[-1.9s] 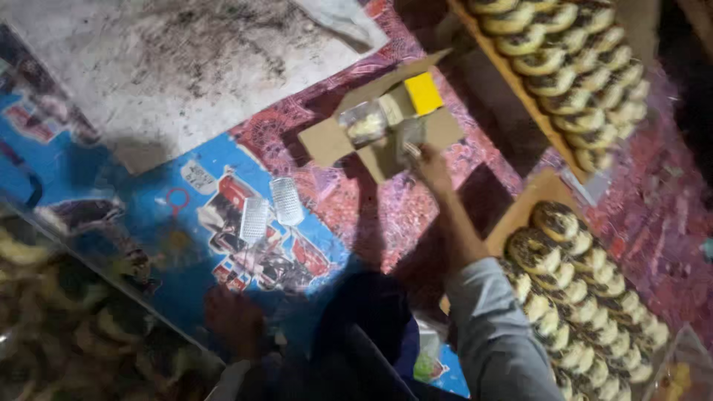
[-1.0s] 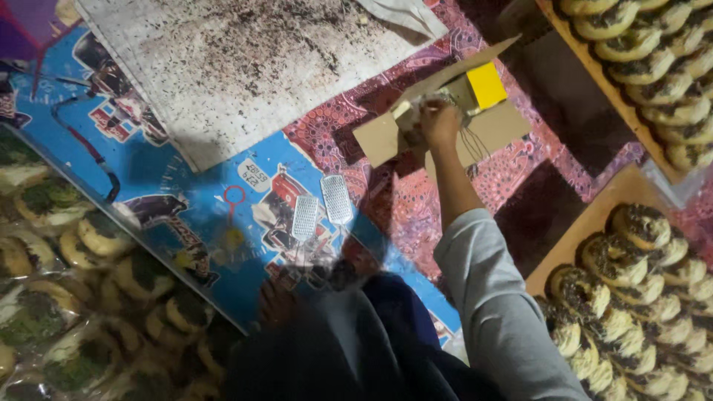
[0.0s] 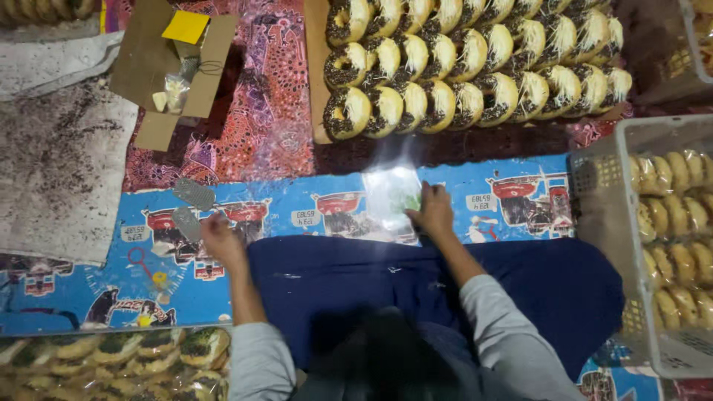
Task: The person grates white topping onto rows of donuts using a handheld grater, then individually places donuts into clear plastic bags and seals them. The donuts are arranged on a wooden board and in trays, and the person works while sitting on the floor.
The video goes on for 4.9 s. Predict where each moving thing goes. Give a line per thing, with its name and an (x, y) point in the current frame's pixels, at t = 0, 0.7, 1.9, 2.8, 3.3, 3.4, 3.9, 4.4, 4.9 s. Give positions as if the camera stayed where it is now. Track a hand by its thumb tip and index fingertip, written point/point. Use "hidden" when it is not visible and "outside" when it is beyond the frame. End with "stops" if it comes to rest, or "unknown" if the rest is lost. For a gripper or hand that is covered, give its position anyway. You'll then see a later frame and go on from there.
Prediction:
chocolate and cheese donut: (383, 111) (383, 111) (383, 111) (383, 111) (383, 111) (383, 111) (383, 111) (417, 96) (418, 169)
clear plastic bag with green logo: hidden hidden (409, 187) (411, 192) (487, 190) (495, 195) (476, 180) (338, 165) (325, 174)
stack of clear plastic bags: (393, 200) (406, 207) (399, 199) stops
left hand: (223, 218)/(219, 216) (392, 196)/(393, 192) (373, 183)/(369, 181) (402, 187)/(399, 187) (477, 193)/(476, 185) (477, 192)/(476, 183) (479, 219)/(483, 201) (310, 159)/(320, 150) (295, 180)/(308, 155)
right hand: (407, 211)/(426, 182) (409, 266)/(404, 262) (441, 184)/(443, 192) (670, 205)/(694, 190) (504, 205)/(498, 196) (523, 201)/(520, 190) (477, 209)/(497, 168) (409, 134)/(429, 85) (410, 196)/(425, 151)

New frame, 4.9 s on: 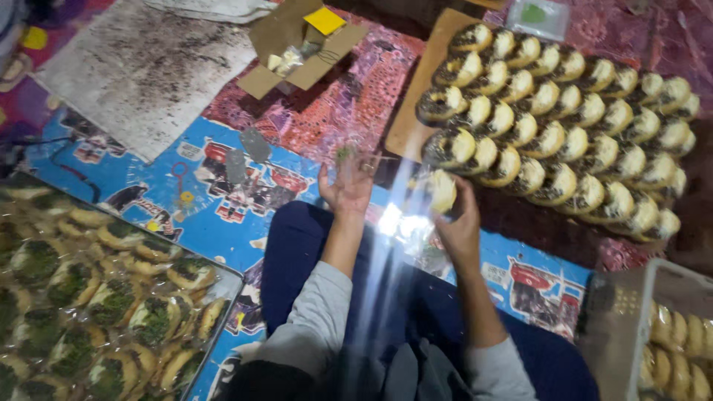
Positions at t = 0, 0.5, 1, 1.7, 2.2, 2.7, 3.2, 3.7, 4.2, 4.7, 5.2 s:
chocolate and cheese donut: (432, 192) (422, 211) (448, 183) (360, 254) (307, 305) (318, 282) (325, 282) (327, 246) (480, 260) (480, 269) (480, 269)
clear plastic bag with green logo: (352, 167) (402, 184) (443, 181) (359, 250) (308, 300) (317, 278) (325, 280) (326, 246) (480, 260) (480, 269) (480, 269)
left hand: (325, 163)/(344, 146) (374, 170)/(398, 155) (439, 208)/(436, 186) (347, 249)/(350, 239) (297, 274)/(300, 267) (295, 282)/(284, 266) (294, 258)/(302, 256) (311, 258)/(308, 268) (448, 220)/(443, 207) (437, 222)/(436, 211) (441, 240)/(441, 234)
right hand: (418, 205)/(444, 173) (407, 232)/(447, 202) (442, 207)/(476, 179) (370, 253)/(376, 237) (305, 289)/(293, 271) (336, 295)/(330, 267) (328, 249)/(329, 249) (361, 252)/(362, 250) (503, 254)/(512, 253) (459, 230)/(457, 224) (441, 238)/(452, 209)

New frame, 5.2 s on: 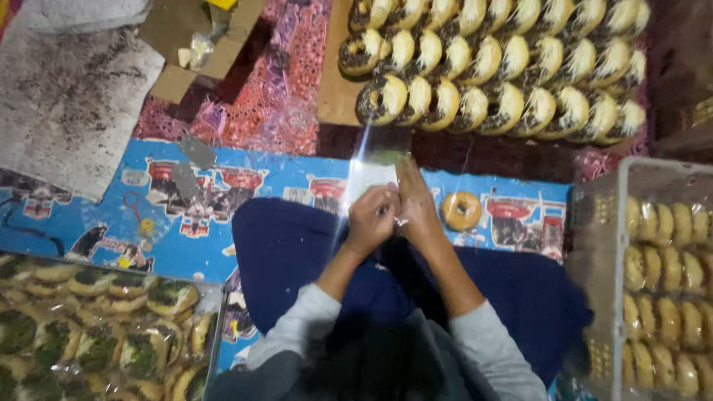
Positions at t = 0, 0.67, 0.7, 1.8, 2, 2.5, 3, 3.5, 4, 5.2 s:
chocolate and cheese donut: (414, 101) (414, 102) (414, 104) (373, 162) (365, 170) (304, 244) (257, 295) (270, 269) (272, 257) (461, 205)
clear plastic bag with green logo: (388, 173) (314, 144) (314, 144) (368, 166) (362, 178) (298, 248) (249, 295) (256, 270) (266, 256) (466, 199)
left hand: (395, 202)/(393, 196) (292, 137)/(304, 129) (289, 137)/(304, 130) (391, 204)/(391, 192) (382, 230)/(370, 202) (289, 240)/(287, 234) (250, 266)/(253, 257) (253, 271)/(249, 262) (253, 258)/(260, 256) (453, 212)/(454, 209)
right hand: (393, 200)/(395, 168) (385, 131)/(404, 77) (383, 132)/(402, 79) (399, 184)/(401, 150) (370, 193)/(389, 164) (319, 236)/(328, 226) (253, 277)/(231, 265) (299, 280)/(295, 241) (301, 223)/(300, 230) (478, 199)/(478, 208)

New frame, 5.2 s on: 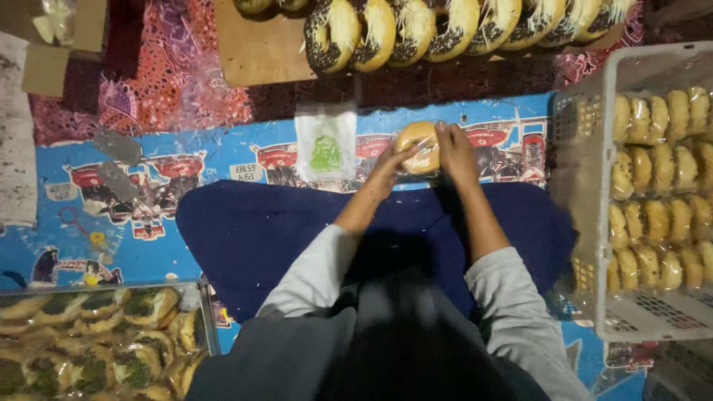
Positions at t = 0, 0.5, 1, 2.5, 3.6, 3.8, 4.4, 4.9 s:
chocolate and cheese donut: (421, 163) (381, 170) hidden (618, 136) (602, 131) stops
chocolate and cheese donut: (418, 145) (385, 148) (375, 170) (625, 165) (603, 168) stops
clear plastic bag with green logo: (421, 163) (381, 175) hidden (618, 136) (602, 131) stops
clear plastic bag with green logo: (418, 145) (385, 145) (375, 167) (625, 165) (603, 168) stops
clear plastic bag with green logo: hidden hidden hidden hidden (300, 143) (294, 148) (295, 144) (292, 117)
left hand: (414, 148)/(417, 141) (377, 156)/(361, 132) (365, 164)/(356, 135) (457, 204)/(446, 166) (299, 145)/(247, 117) (299, 145)/(292, 128) (288, 135)/(281, 128) (267, 97)/(261, 85)
right hand: (440, 126)/(442, 135) (429, 142)/(424, 124) (448, 122)/(444, 110) (621, 140)/(599, 120) (319, 137)/(319, 132) (308, 143)/(311, 135) (312, 166)/(302, 147) (310, 162)/(299, 148)

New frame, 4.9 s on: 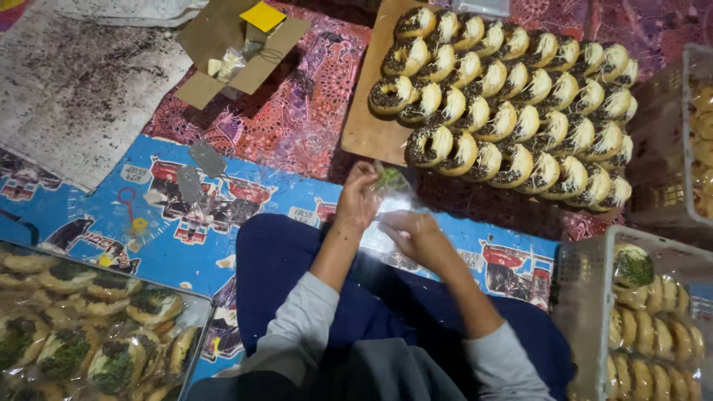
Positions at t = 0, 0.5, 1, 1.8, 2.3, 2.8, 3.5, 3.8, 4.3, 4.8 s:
chocolate and cheese donut: (458, 153) (454, 151) (411, 204) (416, 217) (380, 214) (378, 216) (380, 189) (369, 201) (303, 271) (271, 310)
clear plastic bag with green logo: (390, 192) (357, 179) (358, 183) (351, 194) (360, 197) (368, 206) (377, 196) (367, 209) (299, 272) (256, 306)
left hand: (375, 172)/(374, 163) (339, 166)/(350, 155) (344, 162)/(352, 157) (338, 173)/(347, 164) (337, 185)/(352, 162) (344, 199)/(367, 187) (400, 229)/(369, 204) (388, 243)/(382, 220) (288, 266)/(293, 256) (264, 275)/(271, 269)
right hand: (391, 228)/(388, 214) (429, 171)/(446, 134) (406, 226)/(428, 183) (411, 245)/(424, 206) (376, 239)/(400, 202) (386, 240)/(395, 195) (383, 210)/(399, 188) (375, 217)/(388, 192) (330, 269)/(329, 259) (286, 279)/(280, 272)

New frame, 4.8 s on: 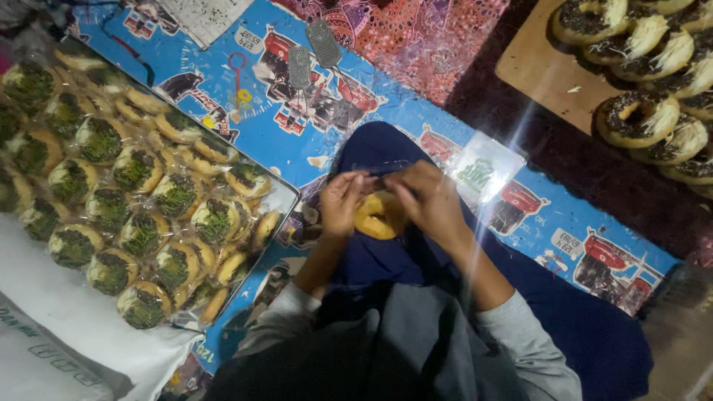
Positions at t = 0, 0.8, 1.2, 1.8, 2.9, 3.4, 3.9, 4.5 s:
chocolate and cheese donut: (380, 215) (397, 201) (373, 209) (391, 161) (537, 212) stops
chocolate and cheese donut: (676, 140) (676, 140) (676, 140) (676, 140) (676, 140) (676, 140) (676, 140) (580, 148)
clear plastic bag with green logo: (380, 207) (396, 194) (373, 204) (390, 163) (537, 212) stops
clear plastic bag with green logo: hidden hidden hidden hidden (505, 154) (560, 130) (554, 123) (533, 121)
left hand: (361, 177)/(367, 173) (379, 205)/(370, 183) (342, 178)/(352, 174) (359, 171)/(357, 177) (509, 159)/(512, 134) (547, 165)/(556, 156) (536, 103)/(538, 87) (489, 83)/(520, 78)
right hand: (394, 189)/(390, 180) (406, 230)/(410, 190) (408, 197)/(397, 191) (423, 165)/(425, 179) (513, 157)/(520, 152) (552, 160)/(577, 136) (604, 160)/(644, 137) (553, 178)/(612, 145)

